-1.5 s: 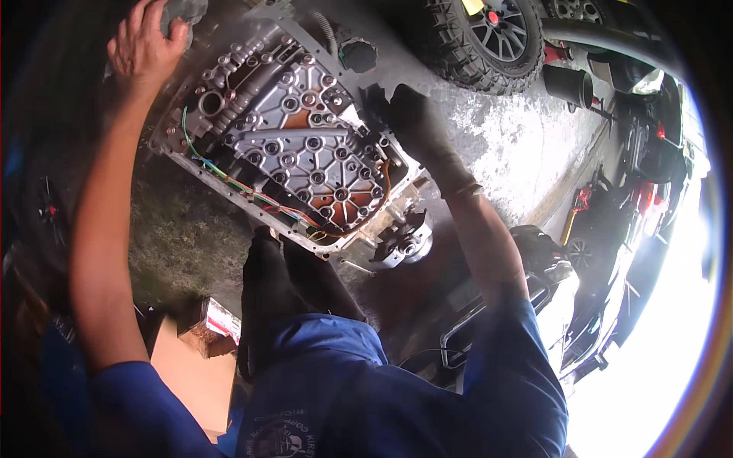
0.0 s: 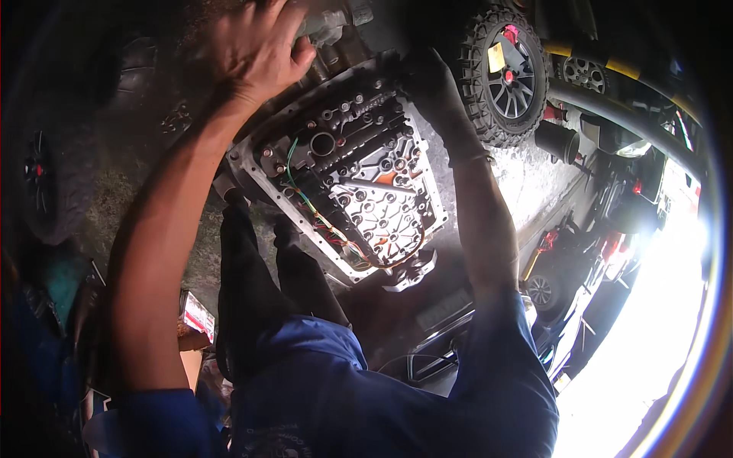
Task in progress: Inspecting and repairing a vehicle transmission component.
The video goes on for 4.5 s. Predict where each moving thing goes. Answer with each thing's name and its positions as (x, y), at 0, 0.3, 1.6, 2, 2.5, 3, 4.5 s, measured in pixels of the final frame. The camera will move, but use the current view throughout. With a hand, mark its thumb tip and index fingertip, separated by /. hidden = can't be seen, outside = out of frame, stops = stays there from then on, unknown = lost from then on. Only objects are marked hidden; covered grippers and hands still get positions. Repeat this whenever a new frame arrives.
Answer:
small gray handheld tool with red tip: (321, 25) (319, 28) (298, 25) (224, 0) (474, 211) (428, 203) (483, 208)
left hand: (299, 39)/(298, 2) (303, 39)/(298, 5) (288, 31)/(295, 1) (229, 6)/outside (455, 221)/(473, 210) (417, 223)/(433, 209) (403, 259)/(379, 267)
right hand: (392, 68)/(398, 67) (405, 86)/(398, 75) (473, 164)/(464, 156) (446, 278)/(434, 270) (408, 274)/(407, 267) (394, 313)/(394, 308) (479, 203)/(476, 201)

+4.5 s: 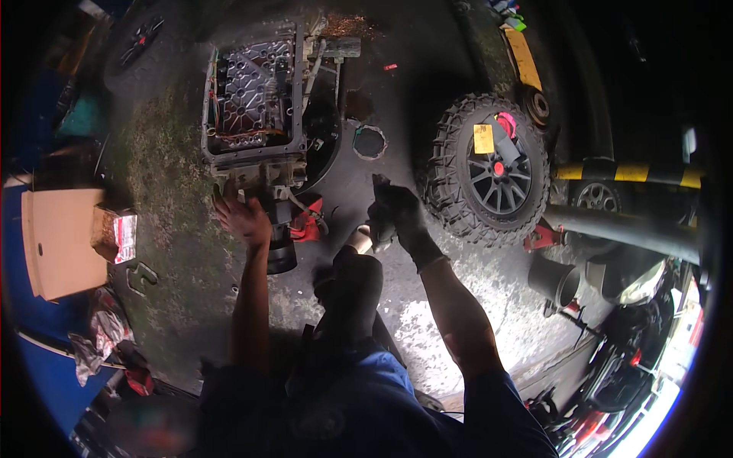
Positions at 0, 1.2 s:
small gray handheld tool with red tip: (381, 213) (294, 135)
left hand: (253, 190)/(231, 183) (258, 195)/(244, 190)
right hand: (374, 198)/(374, 199) (298, 147)/(287, 127)

